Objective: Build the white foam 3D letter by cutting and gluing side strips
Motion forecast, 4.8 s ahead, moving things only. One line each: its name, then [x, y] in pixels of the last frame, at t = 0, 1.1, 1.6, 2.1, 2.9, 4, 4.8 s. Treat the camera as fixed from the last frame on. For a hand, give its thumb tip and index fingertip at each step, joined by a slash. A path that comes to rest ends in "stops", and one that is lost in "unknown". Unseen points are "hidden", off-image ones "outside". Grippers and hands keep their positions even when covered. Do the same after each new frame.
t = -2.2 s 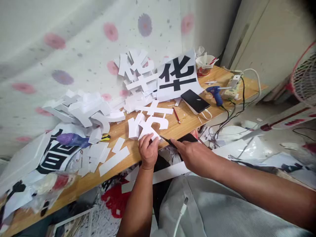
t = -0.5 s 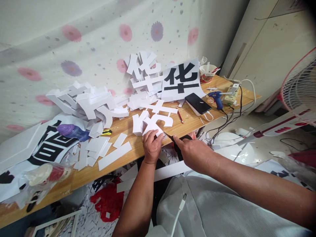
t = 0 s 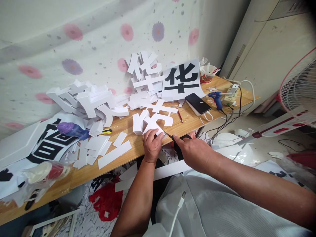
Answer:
right hand: [186, 148]/[175, 136] [182, 146]/[177, 138] [182, 145]/[177, 139] [181, 145]/[176, 137] [183, 146]/[176, 135] [180, 145]/[176, 136] [180, 146]/[176, 137]

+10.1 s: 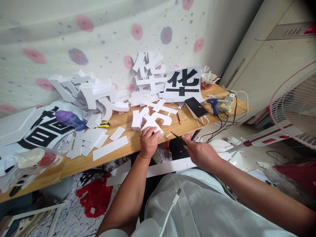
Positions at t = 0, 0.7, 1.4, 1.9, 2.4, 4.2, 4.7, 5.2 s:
white foam 3D letter with partial side walls: [153, 117] [155, 115] [156, 114] [154, 113] [154, 115] hidden hidden [144, 120]
black utility knife: [180, 139] [188, 118] [188, 117] [186, 119] stops
left hand: [159, 134]/[162, 133] [156, 123]/[153, 120] [157, 123]/[151, 119] [151, 119]/[147, 115] [151, 119]/[149, 115] unknown
right hand: [186, 147]/[183, 137] [189, 127]/[185, 121] [188, 127]/[183, 121] [187, 127]/[181, 121] [177, 125]/[170, 122] [169, 127]/[168, 113] [169, 127]/[169, 113] [166, 125]/[165, 116]

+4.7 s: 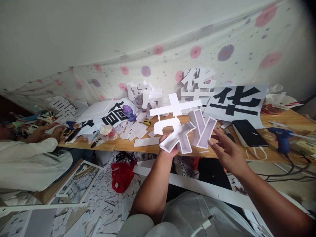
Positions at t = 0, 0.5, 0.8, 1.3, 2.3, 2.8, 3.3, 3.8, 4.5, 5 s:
white foam 3D letter with partial side walls: hidden [184, 127] [184, 130] [183, 135] [186, 135] [187, 135] stops
thin white foam sliver: [204, 152] [204, 152] [204, 152] [204, 152] [204, 152] [207, 156] [221, 177] [266, 186] hidden hidden
right hand: [209, 142]/[212, 128] [206, 139]/[206, 129] [204, 138]/[204, 130] [207, 135]/[207, 126] [213, 150]/[209, 148] [211, 156]/[206, 156] [226, 181]/[220, 179] [270, 192]/[270, 188] [242, 206]/[232, 191] [237, 201]/[229, 187]

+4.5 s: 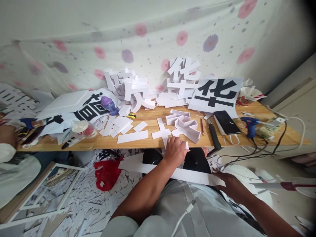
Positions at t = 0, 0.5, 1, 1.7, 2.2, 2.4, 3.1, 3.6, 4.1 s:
left hand: [189, 150]/[185, 146] [192, 147]/[187, 143] [190, 145]/[185, 141] [144, 136]/[143, 131] [141, 136]/[140, 130] [141, 136]/[140, 131] [186, 130]/[185, 131] [191, 131]/[191, 132] [192, 130]/[193, 131]
right hand: [219, 185]/[212, 174] [215, 182]/[209, 171] [208, 167]/[203, 162] [211, 166]/[205, 162] [204, 167]/[198, 164] [204, 166]/[198, 163] [205, 146]/[201, 142] [201, 148]/[196, 143] [201, 148]/[196, 143]

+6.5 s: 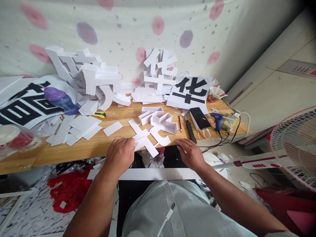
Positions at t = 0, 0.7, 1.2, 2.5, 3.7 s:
medium-length white foam strip: [137, 144] [145, 153] [151, 150] hidden hidden
left hand: [136, 142]/[135, 147] [144, 147]/[145, 149] [151, 143]/[150, 149] [163, 133]/[166, 132] [165, 131]/[166, 133]
right hand: [180, 146]/[174, 142] [178, 132]/[176, 124] [180, 133]/[176, 126] [177, 141]/[176, 129] [176, 132]/[171, 127]

